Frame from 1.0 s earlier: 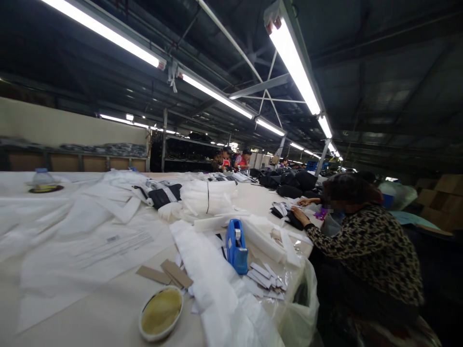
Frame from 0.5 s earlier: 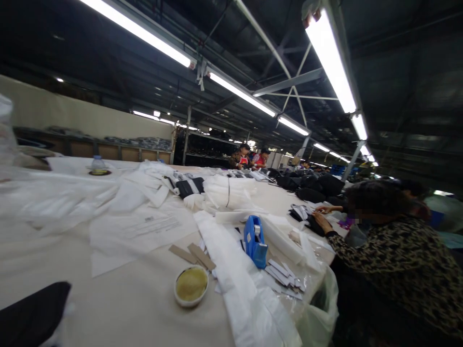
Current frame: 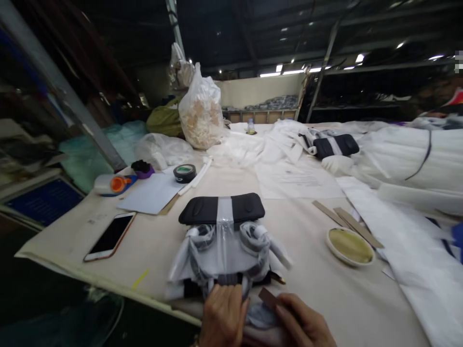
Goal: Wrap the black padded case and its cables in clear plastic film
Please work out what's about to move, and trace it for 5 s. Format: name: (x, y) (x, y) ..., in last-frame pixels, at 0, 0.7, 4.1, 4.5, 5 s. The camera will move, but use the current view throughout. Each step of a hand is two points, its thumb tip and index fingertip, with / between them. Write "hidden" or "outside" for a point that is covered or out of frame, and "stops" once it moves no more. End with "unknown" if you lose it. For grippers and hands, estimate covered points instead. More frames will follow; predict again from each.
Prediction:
small brown and white cardboard strip: (268, 298) (260, 297) hidden hidden (248, 282)
left hand: (243, 298)/(245, 292) (244, 297)/(246, 292) (246, 296)/(243, 280) stops
right hand: (279, 308)/(272, 312) (267, 300)/(272, 313) (248, 282)/(245, 279) (253, 287)/(250, 284) (251, 283)/(250, 282)

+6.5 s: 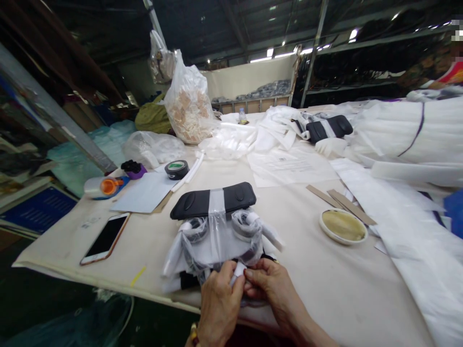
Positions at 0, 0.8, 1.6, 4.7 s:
left hand: (238, 274)/(239, 274) (238, 276)/(239, 276) (238, 280)/(243, 268) (245, 282)/(247, 270)
right hand: (242, 270)/(246, 270) (242, 273)/(245, 280) (246, 272)/(250, 282) (298, 278)/(302, 291)

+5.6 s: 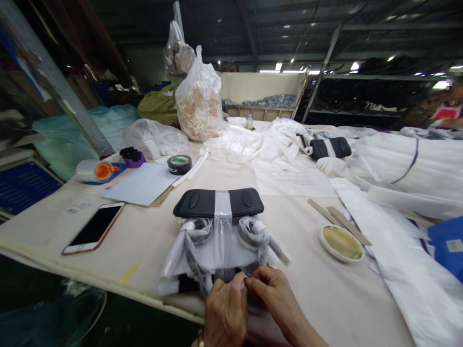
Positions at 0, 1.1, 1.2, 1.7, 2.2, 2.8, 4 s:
black padded case with wrapped cables: (222, 239) (222, 238) (221, 237) (222, 237) (223, 237) (224, 237) (239, 229)
left hand: (241, 290)/(244, 274) (247, 283)/(247, 280) (245, 282)/(246, 280) (243, 282)/(243, 279) (245, 281)/(243, 278) (248, 282)/(246, 280) (258, 273)/(265, 270)
right hand: (248, 279)/(252, 291) (251, 285)/(247, 278) (250, 285)/(246, 278) (250, 283)/(244, 275) (251, 282)/(245, 274) (255, 292)/(249, 293) (277, 286)/(267, 263)

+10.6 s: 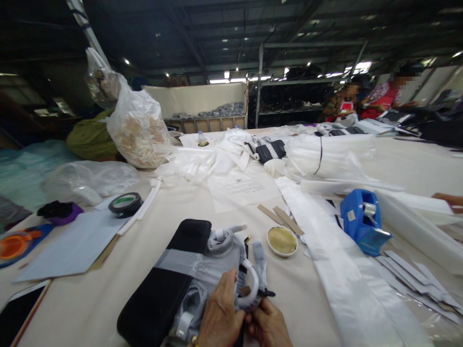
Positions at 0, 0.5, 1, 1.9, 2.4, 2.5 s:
left hand: (229, 315)/(237, 276) (233, 318)/(245, 302) (232, 316)/(241, 313) (241, 306)/(247, 320) (247, 313)/(251, 320) (244, 310)/(249, 320)
right hand: (245, 301)/(246, 305) (245, 302)/(245, 307) (251, 317)/(246, 313) (247, 306)/(247, 323) (253, 308)/(249, 323) (251, 307)/(248, 322)

